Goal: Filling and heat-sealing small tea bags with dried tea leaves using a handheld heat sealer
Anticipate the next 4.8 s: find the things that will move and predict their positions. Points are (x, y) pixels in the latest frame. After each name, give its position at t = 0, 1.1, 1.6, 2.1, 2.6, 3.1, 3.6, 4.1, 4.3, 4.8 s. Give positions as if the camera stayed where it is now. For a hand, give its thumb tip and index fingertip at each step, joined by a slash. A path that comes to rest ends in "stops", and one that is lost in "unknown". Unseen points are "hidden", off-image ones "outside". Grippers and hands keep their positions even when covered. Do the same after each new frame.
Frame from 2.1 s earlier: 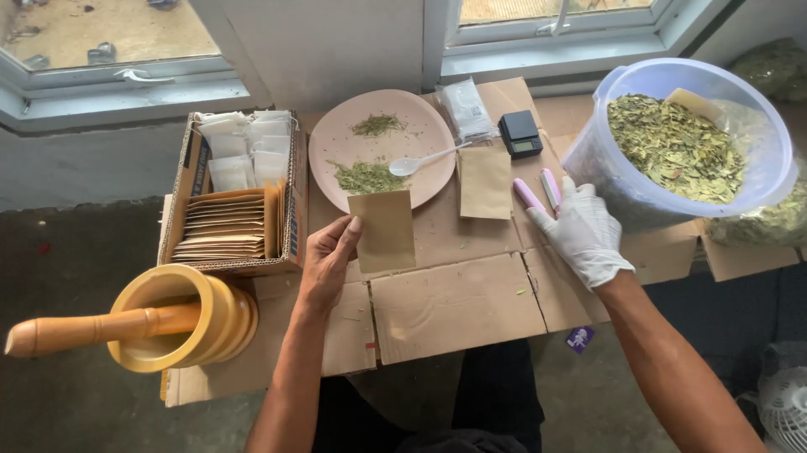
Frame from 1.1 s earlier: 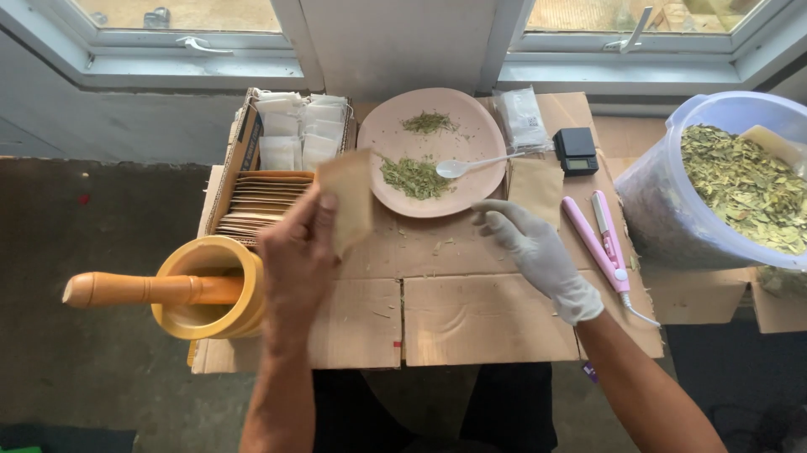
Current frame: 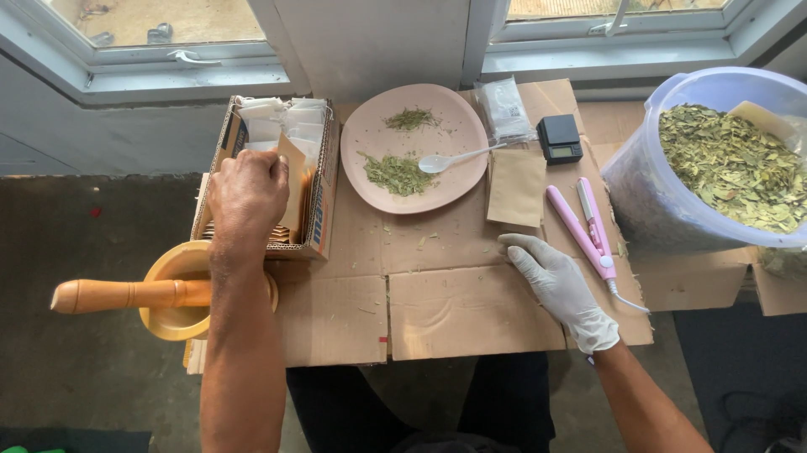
brown paper pouch: (293, 182) (305, 186) (302, 192) (299, 199) (296, 205) stops
white filled tea bag: hidden hidden hidden hidden hidden hidden (293, 148) (343, 153) (403, 192) (449, 250)
left hand: (280, 161)/(284, 175) (299, 185)/(289, 154) (333, 187)/(286, 157) (291, 156)/(265, 132) (280, 142)/(287, 131) (292, 149)/(292, 144) (272, 140)/(268, 135) (327, 146)/(311, 147) (381, 189)/(373, 189) (426, 247)/(426, 243)
right hand: (502, 248)/(496, 233) (502, 244)/(499, 230) (484, 251)/(484, 232) (461, 262)/(462, 244) (461, 261)/(462, 242) (461, 262)/(462, 243) (462, 262)/(462, 242) (462, 261)/(463, 243) (462, 259)/(463, 240) (446, 250)/(453, 221)

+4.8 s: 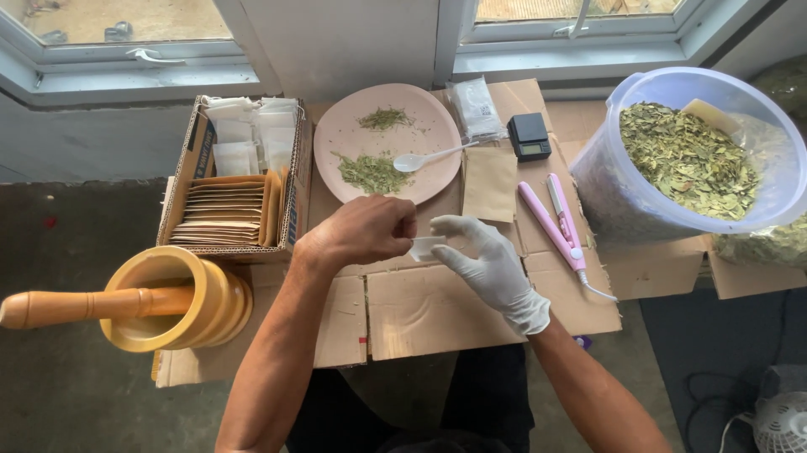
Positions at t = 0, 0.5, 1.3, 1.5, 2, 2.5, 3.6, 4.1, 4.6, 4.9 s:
white filled tea bag: (427, 248) (445, 257) (447, 256) (441, 252) (455, 249) (448, 256) (394, 223) (409, 228) (433, 254) (433, 258)
pink handheld heat sealer: (559, 226) (559, 226) (559, 226) (559, 226) (559, 226) (559, 226) (553, 215) (535, 218) (469, 241) (464, 243)
left hand: (404, 246)/(404, 242) (413, 249)/(425, 246) (441, 288)/(415, 229) (436, 272)/(416, 222) (424, 269)/(378, 220) (448, 279)/(425, 222) (388, 238)/(375, 180) (402, 244)/(392, 177) (427, 264)/(437, 197) (429, 268)/(438, 202)
right hand: (424, 248)/(430, 219) (445, 236)/(445, 233) (448, 233)/(445, 226) (445, 234)/(443, 227) (460, 229)/(459, 224) (450, 236)/(448, 227) (536, 232)/(571, 208) (525, 235)/(535, 193) (465, 266)/(467, 229) (457, 266)/(461, 230)

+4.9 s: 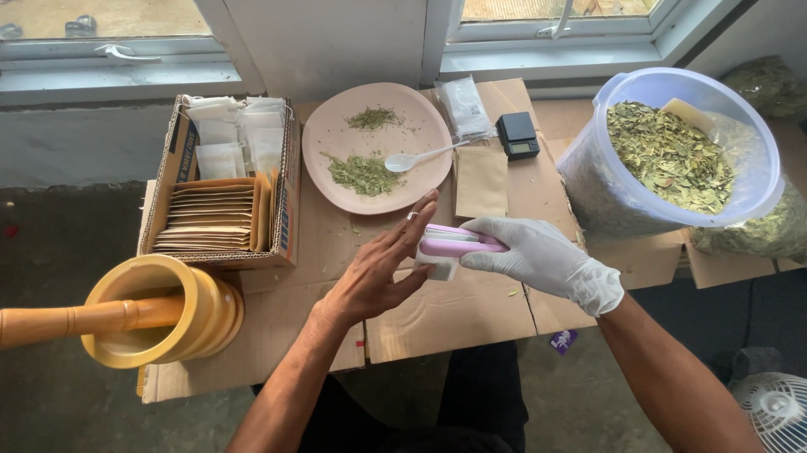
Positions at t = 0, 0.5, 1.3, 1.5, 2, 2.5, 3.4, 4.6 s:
white filled tea bag: (435, 259) (437, 261) (425, 256) (425, 249) (420, 257) (417, 250) hidden hidden
pink handheld heat sealer: (464, 243) (463, 243) (448, 243) (451, 240) (449, 243) (444, 239) stops
left hand: (430, 268)/(439, 203) (431, 269)/(440, 205) (427, 251)/(360, 177) (402, 249)/(352, 183) (424, 274)/(425, 255) (428, 252)/(427, 224) (420, 251)/(420, 218) (418, 243)/(416, 223)
right hand: (458, 266)/(459, 230) (458, 263)/(459, 238) (444, 261)/(446, 238) (448, 257)/(448, 232) (446, 261)/(446, 237) (439, 257)/(442, 230) (447, 252)/(451, 225) (444, 249)/(445, 221)

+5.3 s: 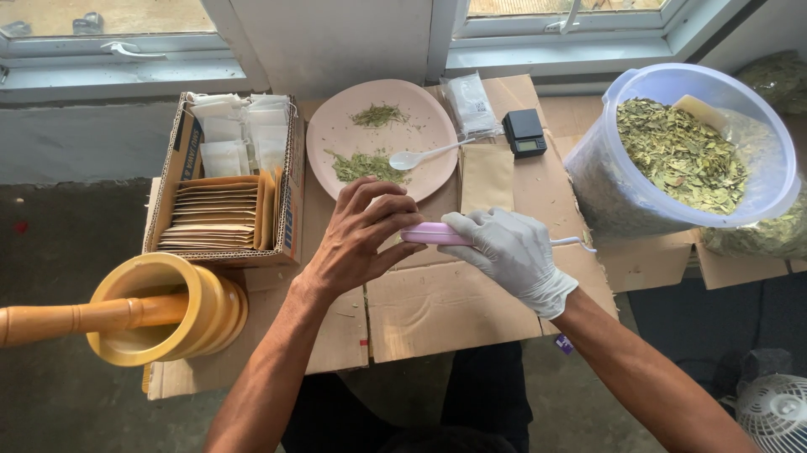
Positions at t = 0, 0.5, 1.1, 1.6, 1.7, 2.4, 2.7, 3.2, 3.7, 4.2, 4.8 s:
white filled tea bag: hidden (432, 251) (425, 234) (424, 234) (424, 232) (421, 235) (421, 238) (420, 240) (423, 241) (413, 227) (406, 220)
pink handheld heat sealer: (446, 234) (449, 234) (443, 221) (444, 217) (444, 215) (442, 216) (447, 219) (448, 219) (455, 224) (529, 204) (549, 203)
left hand: (425, 243)/(421, 222) (426, 247)/(421, 223) (417, 236)/(417, 230) (419, 230)/(417, 233) (420, 233)/(416, 230) (418, 232)/(414, 231) (420, 233)/(416, 232) (419, 235)/(415, 233) (420, 238)/(417, 236) (403, 231)/(403, 230) (394, 225)/(396, 221)
right hand: (449, 248)/(450, 221) (447, 253)/(448, 228) (445, 228)/(442, 231) (448, 223)/(445, 233) (449, 223)/(446, 233) (440, 229)/(441, 221) (444, 234)/(449, 209) (444, 236)/(449, 213) (446, 243)/(449, 215) (520, 228)/(537, 190) (533, 219)/(564, 193)

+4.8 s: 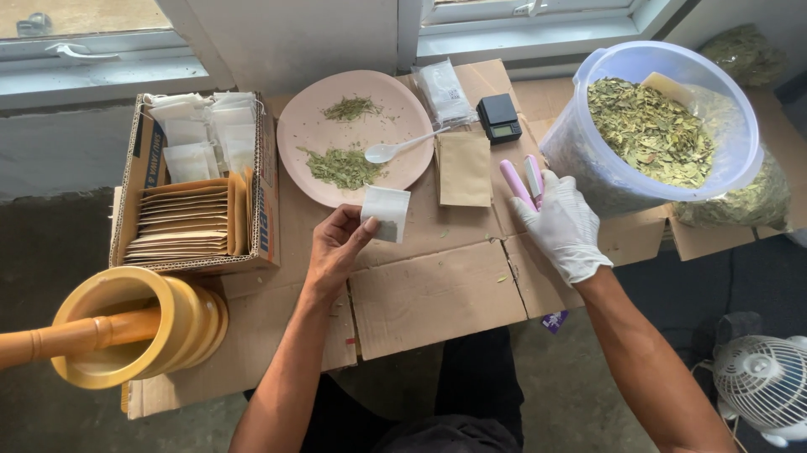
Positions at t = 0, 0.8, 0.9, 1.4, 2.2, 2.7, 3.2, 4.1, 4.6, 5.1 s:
white filled tea bag: (385, 214) (373, 207) (371, 208) (370, 208) (408, 213) (399, 215) (418, 151) (395, 202) (405, 213) (415, 225)
brown paper pouch: (464, 170) (464, 170) (464, 170) (468, 164) (385, 253) (373, 246) (343, 216) (359, 226) (383, 224) (390, 229)
left hand: (373, 220)/(374, 216) (364, 215)/(364, 210) (361, 215)/(362, 211) (359, 219)/(360, 212) (395, 224)/(393, 217) (391, 227)/(388, 217) (354, 217)/(353, 190) (351, 225)/(351, 150) (379, 225)/(389, 161) (413, 245)/(396, 194)
right hand: (512, 205)/(541, 177) (471, 210)/(468, 176) (463, 214)/(463, 183) (479, 189)/(476, 183) (419, 189)/(408, 179) (400, 229)/(402, 207) (414, 146)/(422, 104) (396, 211)/(386, 205) (394, 221)/(391, 209) (393, 220)/(404, 218)

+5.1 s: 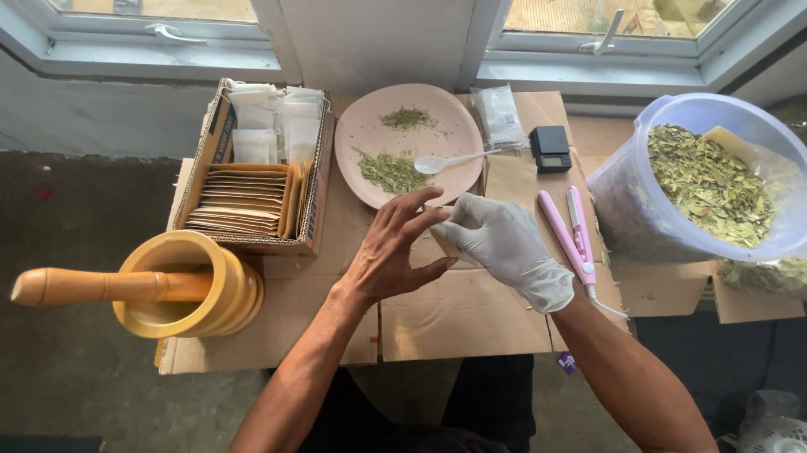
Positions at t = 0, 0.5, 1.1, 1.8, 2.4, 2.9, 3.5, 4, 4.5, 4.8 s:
white filled tea bag: (460, 239) (469, 253) (472, 260) hidden hidden hidden (460, 205) (458, 200) (460, 201) (462, 215)
left hand: (454, 258)/(449, 206) (453, 269)/(447, 219) (460, 280)/(466, 209) (463, 270)/(444, 194) (452, 275)/(454, 215) (445, 261)/(427, 213) (459, 263)/(424, 211) (466, 259)/(421, 205) (468, 256)/(421, 201) (459, 253)/(417, 199)
right hand: (438, 231)/(449, 231) (441, 226)/(445, 236) (448, 239)/(454, 234) (452, 240)/(462, 219) (449, 261)/(443, 248) (445, 228)/(450, 209) (456, 223)/(459, 209) (450, 217)/(453, 178) (454, 218)/(481, 154) (448, 230)/(459, 167)

